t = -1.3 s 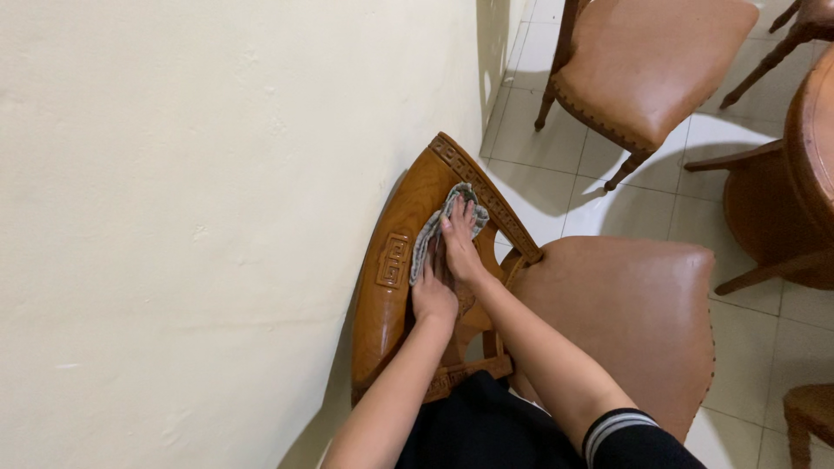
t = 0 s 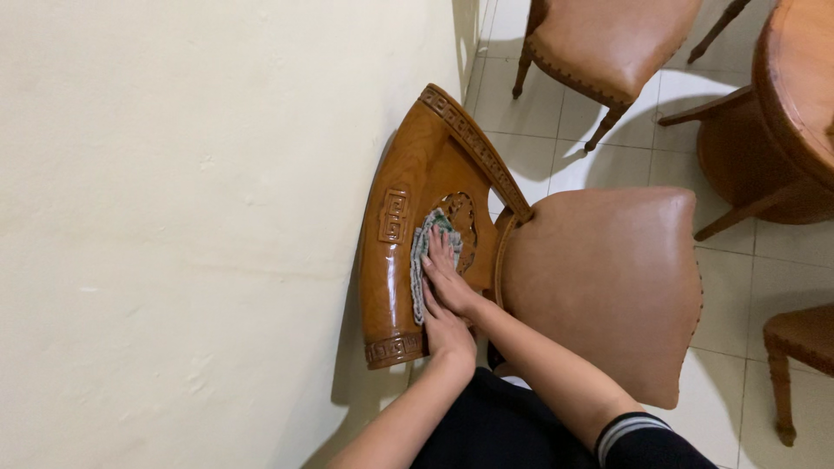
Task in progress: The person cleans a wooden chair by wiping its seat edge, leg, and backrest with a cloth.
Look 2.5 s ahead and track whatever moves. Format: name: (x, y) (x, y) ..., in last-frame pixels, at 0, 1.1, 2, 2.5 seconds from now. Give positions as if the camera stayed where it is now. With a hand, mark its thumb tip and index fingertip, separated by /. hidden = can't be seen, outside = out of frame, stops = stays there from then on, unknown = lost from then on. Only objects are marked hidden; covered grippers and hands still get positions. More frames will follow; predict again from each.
grey-green cleaning cloth: (433, 258) (463, 205) (452, 259) (452, 271)
left hand: (463, 330)/(442, 296) (477, 261)/(464, 248) (482, 345)/(472, 322) (479, 343)/(466, 313)
right hand: (425, 259)/(433, 228) (459, 200)/(470, 175) (444, 267)/(459, 241) (444, 271)/(455, 242)

